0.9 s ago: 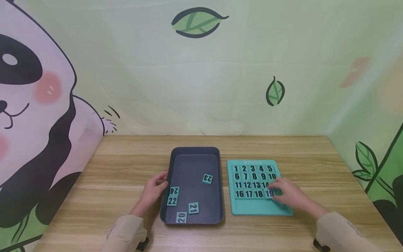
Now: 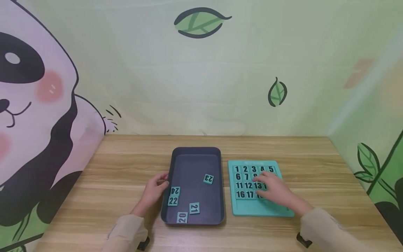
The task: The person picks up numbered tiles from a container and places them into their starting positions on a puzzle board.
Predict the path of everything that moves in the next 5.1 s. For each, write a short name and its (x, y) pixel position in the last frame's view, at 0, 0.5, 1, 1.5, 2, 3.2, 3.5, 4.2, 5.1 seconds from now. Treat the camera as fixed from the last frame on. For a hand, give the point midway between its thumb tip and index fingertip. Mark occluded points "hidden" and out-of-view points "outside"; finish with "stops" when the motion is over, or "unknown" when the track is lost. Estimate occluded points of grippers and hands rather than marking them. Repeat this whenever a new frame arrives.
teal number 20 tile: (183, 218) (183, 218) (183, 218) (183, 218) (182, 217) (192, 207) (205, 201) (241, 189) (274, 189)
right hand: (247, 182) (220, 182) (199, 195) (186, 204) (181, 209) (191, 199) (203, 194) (236, 185) (266, 184)

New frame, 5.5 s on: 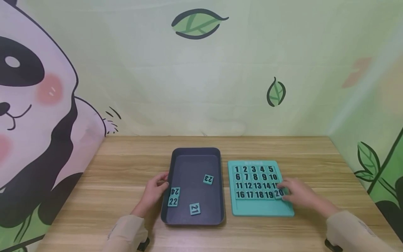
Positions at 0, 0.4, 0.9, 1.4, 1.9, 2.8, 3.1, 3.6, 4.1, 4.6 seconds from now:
teal number 21 tile: (195, 209) (195, 209) (195, 209) (195, 209) (195, 209) (191, 209) (191, 208) (192, 203) (211, 196) (234, 191)
right hand: (270, 188) (270, 189) (261, 181) (234, 178) (213, 184) (192, 202) (188, 201) (191, 196) (210, 190) (230, 187)

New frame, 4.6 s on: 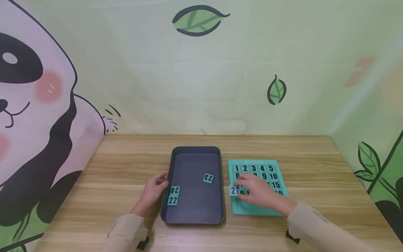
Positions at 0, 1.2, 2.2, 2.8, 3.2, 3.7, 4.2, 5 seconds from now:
teal number 21 tile: (234, 190) (242, 203) hidden (241, 204) stops
teal number 22 tile: (173, 200) (173, 200) (173, 200) (173, 200) (172, 200) (173, 203) (179, 206) (215, 202)
right hand: (230, 186) (236, 198) (195, 192) (178, 198) (175, 195) (174, 198) (179, 200) (213, 196)

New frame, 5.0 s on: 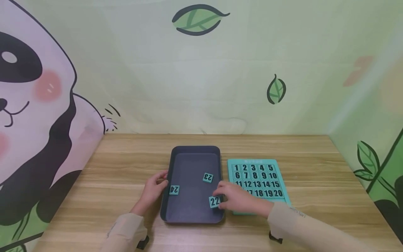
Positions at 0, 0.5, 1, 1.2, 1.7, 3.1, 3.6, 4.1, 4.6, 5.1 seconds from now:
teal number 22 tile: (215, 202) (239, 197) (254, 202) (253, 203) (251, 203) hidden hidden hidden hidden hidden
teal number 23 tile: (208, 177) (208, 177) (208, 177) (208, 177) (208, 177) (208, 177) (205, 179) (198, 185) stops
right hand: (212, 196) (234, 192) (248, 196) (247, 197) (242, 196) (205, 173) (202, 176) (197, 180) stops

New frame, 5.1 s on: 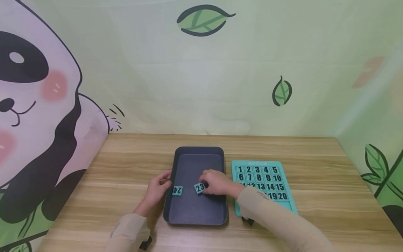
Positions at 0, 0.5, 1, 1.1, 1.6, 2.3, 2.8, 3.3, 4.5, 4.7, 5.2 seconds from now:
teal number 23 tile: (200, 188) (208, 189) (229, 191) (233, 192) (256, 195) (266, 205) (265, 206) hidden hidden hidden (265, 206)
right hand: (199, 182) (207, 185) (226, 188) (230, 188) (250, 191) (259, 200) (257, 200) (245, 193) (190, 177) (185, 182) (178, 189)

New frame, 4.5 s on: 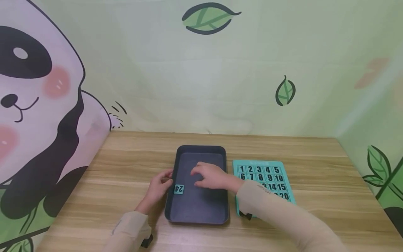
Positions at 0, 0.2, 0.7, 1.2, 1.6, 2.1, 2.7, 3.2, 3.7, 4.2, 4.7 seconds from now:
teal number 24 tile: (179, 189) (179, 189) (179, 190) (179, 200) (177, 204) (177, 206) (182, 208) (200, 204) (223, 198) (249, 195) (268, 197)
right hand: (192, 176) (187, 180) (180, 188) (180, 193) (179, 197) (177, 199) (183, 201) (199, 197) (221, 193) (244, 190) (262, 192)

